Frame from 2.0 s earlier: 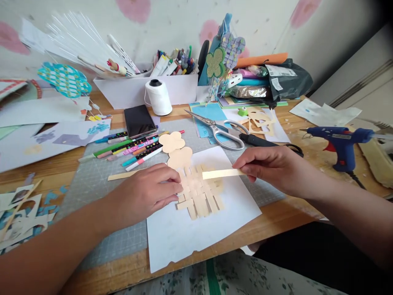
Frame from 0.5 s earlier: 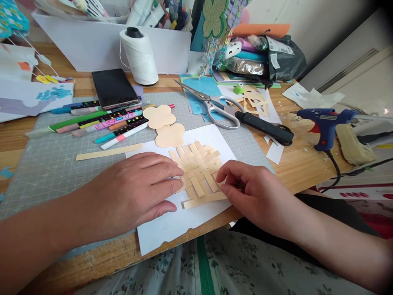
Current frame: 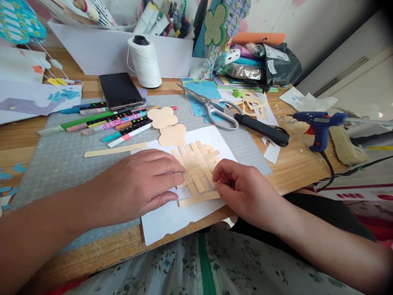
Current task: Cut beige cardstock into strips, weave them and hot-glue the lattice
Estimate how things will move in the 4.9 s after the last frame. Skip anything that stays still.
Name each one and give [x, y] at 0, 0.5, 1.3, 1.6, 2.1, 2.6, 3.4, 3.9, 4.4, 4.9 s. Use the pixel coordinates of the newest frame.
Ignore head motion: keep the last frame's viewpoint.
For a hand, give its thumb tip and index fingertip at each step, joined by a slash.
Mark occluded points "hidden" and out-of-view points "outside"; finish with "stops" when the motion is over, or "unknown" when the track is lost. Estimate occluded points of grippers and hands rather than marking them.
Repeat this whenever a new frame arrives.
left hand: [177, 190]/[184, 185] [177, 197]/[183, 186] [176, 194]/[188, 186] [177, 197]/[187, 186] [177, 195]/[186, 187] [177, 194]/[186, 189] [177, 195]/[189, 187] [176, 192]/[193, 184] [176, 192]/[197, 187] [182, 186]/[195, 188]
right hand: [220, 186]/[219, 187] [217, 190]/[215, 191] [224, 205]/[207, 205] [220, 209]/[206, 214] [216, 201]/[204, 205] [218, 200]/[206, 205] [216, 194]/[206, 196] [217, 199]/[211, 199] [219, 200]/[211, 201] [218, 205]/[212, 204]

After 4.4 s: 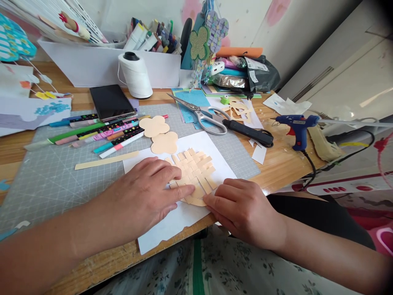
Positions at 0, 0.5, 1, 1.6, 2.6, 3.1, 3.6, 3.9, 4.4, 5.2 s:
beige cardstock strip: [198, 202] [197, 205] [198, 206] [200, 200] [207, 197] [207, 197] [210, 202] [207, 202] [204, 202] [205, 192]
left hand: [170, 198]/[190, 192] [176, 192]/[188, 193] [177, 194]/[189, 194] [178, 196]/[189, 194] [172, 194]/[189, 193] [173, 194]/[188, 192] [173, 194]/[189, 191] [173, 195]/[189, 192] [175, 195]/[188, 191] [175, 197]/[188, 193]
right hand: [211, 203]/[205, 204] [211, 208]/[205, 207] [207, 209]/[205, 213] [211, 204]/[208, 207] [219, 196]/[214, 194] [226, 194]/[214, 192] [223, 198]/[213, 195] [219, 207]/[214, 203] [213, 207]/[210, 208] [219, 195]/[211, 196]

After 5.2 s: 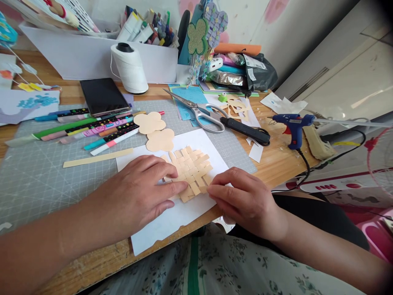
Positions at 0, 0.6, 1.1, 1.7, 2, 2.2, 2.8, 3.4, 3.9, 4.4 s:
beige cardstock strip: [201, 191] [203, 191] [202, 193] [201, 188] [201, 187] [201, 186] [199, 185] [197, 183] [197, 182] hidden
right hand: [216, 194]/[208, 194] [218, 189]/[216, 191] [215, 193]/[215, 196] [214, 184]/[215, 183] [216, 182]/[212, 182] [217, 180]/[213, 182] [215, 184]/[208, 180] [214, 179]/[208, 181] [212, 174]/[209, 178] [205, 181]/[195, 149]

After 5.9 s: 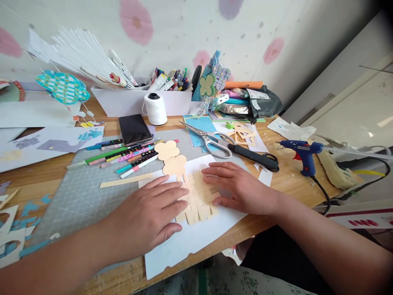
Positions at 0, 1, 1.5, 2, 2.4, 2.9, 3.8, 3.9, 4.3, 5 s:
blue hot glue gun: [305, 153] [305, 153] [305, 153] [305, 153] [305, 153] [305, 153] [299, 148] [300, 148] [328, 138] [313, 169]
left hand: [180, 219]/[188, 209] [170, 252]/[189, 201] [176, 250]/[188, 201] [172, 266]/[191, 207] [168, 272]/[193, 207] [180, 236]/[195, 196] [175, 207]/[186, 198] [175, 207]/[186, 197] [177, 201]/[188, 194] [199, 191]/[202, 184]
right hand: [212, 202]/[203, 181] [208, 213]/[196, 179] [211, 212]/[197, 177] [200, 213]/[189, 181] [200, 213]/[189, 182] [230, 179]/[216, 164] [298, 152]/[300, 148] [296, 150]/[297, 146] [316, 166]/[314, 153] [315, 191]/[287, 179]

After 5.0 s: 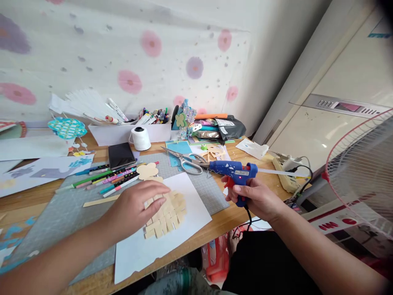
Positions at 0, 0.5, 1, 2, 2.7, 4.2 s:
blue hot glue gun: [237, 175] [213, 179] [207, 176] [223, 216] [225, 218] [216, 217]
left hand: [165, 199]/[170, 195] [188, 179]/[189, 179] [182, 177]/[183, 176] [169, 216]/[180, 211] [167, 217]/[180, 212] [165, 217]/[181, 212]
right hand: [234, 188]/[227, 184] [207, 191]/[203, 192] [197, 189]/[200, 199] [221, 224]/[221, 226] [225, 227]/[224, 228] [217, 226]/[220, 224]

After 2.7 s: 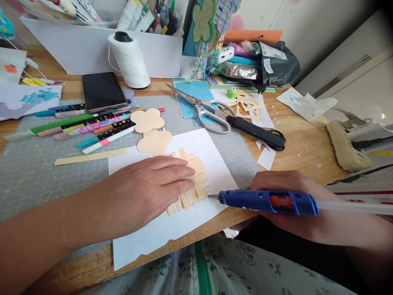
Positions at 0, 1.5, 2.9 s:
blue hot glue gun: [268, 202] [253, 198] [251, 194]
right hand: [266, 214]/[266, 217] [252, 210]/[262, 212] [256, 207]/[263, 211]

